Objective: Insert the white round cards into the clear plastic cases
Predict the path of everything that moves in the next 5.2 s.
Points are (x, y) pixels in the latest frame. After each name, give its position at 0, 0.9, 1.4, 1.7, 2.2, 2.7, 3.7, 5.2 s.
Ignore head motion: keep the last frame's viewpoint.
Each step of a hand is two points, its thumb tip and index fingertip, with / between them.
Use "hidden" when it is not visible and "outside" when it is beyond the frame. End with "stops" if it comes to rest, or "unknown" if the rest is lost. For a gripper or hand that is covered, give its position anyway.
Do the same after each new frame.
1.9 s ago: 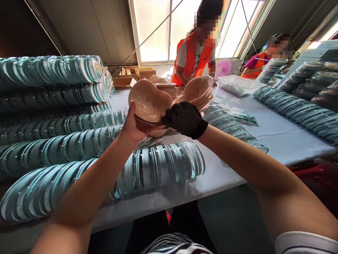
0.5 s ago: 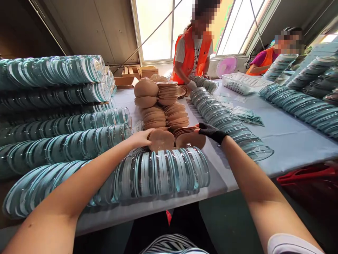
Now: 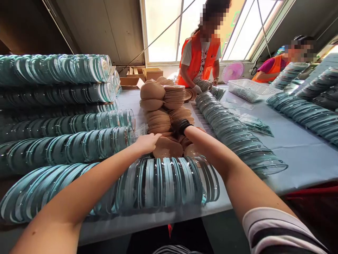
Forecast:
stack of beige bra cups: (166, 146) (170, 128) (170, 148) stops
stack of beige bra cups: (191, 147) (209, 127) (196, 142) (195, 142) (203, 148) stops
pair of beige adhesive bra cups: hidden hidden hidden hidden hidden hidden (175, 205) outside
left hand: (153, 145)/(161, 136) (165, 131)/(163, 124) (154, 146)/(158, 132) (157, 144)/(158, 129) (160, 213)/(173, 177) (168, 208)/(180, 179) (182, 192)/(180, 199) (167, 236)/(180, 239)

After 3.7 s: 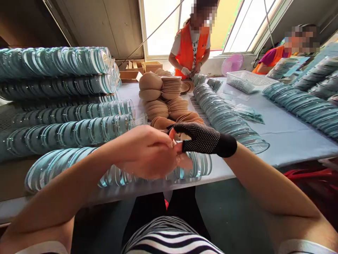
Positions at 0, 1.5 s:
pair of beige adhesive bra cups: (166, 159) (163, 208)
left hand: (172, 149)/(171, 157) (161, 186)/(172, 190)
right hand: (172, 149)/(167, 141) (165, 164)/(164, 167)

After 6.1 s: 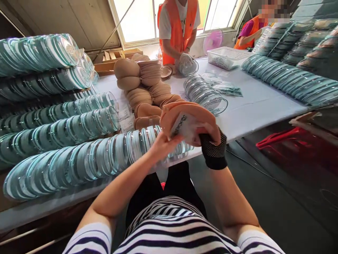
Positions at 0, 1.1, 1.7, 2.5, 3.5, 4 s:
pair of beige adhesive bra cups: (189, 121) (188, 135) (185, 133) (185, 134) (187, 132) (186, 131)
left hand: (180, 133)/(178, 122) (185, 139)/(186, 124) (186, 140)/(188, 126) (186, 131)/(184, 134) (188, 137)/(185, 138) (188, 141)/(185, 137)

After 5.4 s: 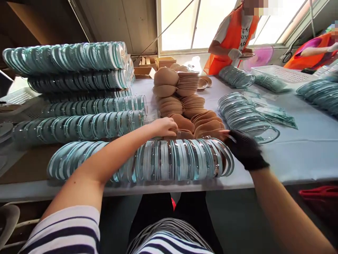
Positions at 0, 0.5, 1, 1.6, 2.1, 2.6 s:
pair of beige adhesive bra cups: hidden (191, 128) (207, 159) (198, 206) (187, 204) (185, 225)
left hand: (178, 133)/(179, 131) (187, 130)/(190, 125) (199, 141)/(198, 147) (189, 174)/(187, 181) (185, 174)/(187, 182) (192, 195)/(182, 202)

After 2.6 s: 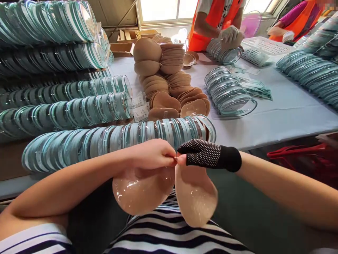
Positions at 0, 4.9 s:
left hand: (177, 163)/(169, 171) (185, 140)/(190, 137)

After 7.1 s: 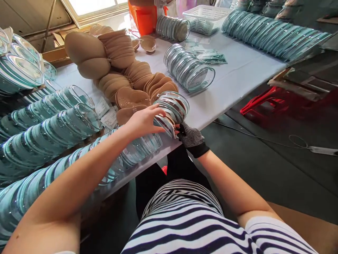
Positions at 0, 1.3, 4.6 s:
left hand: (164, 130)/(165, 117) (168, 127)/(166, 119) (122, 151)/(127, 149)
right hand: (175, 129)/(174, 125) (176, 134)/(174, 134) (105, 146)/(117, 135)

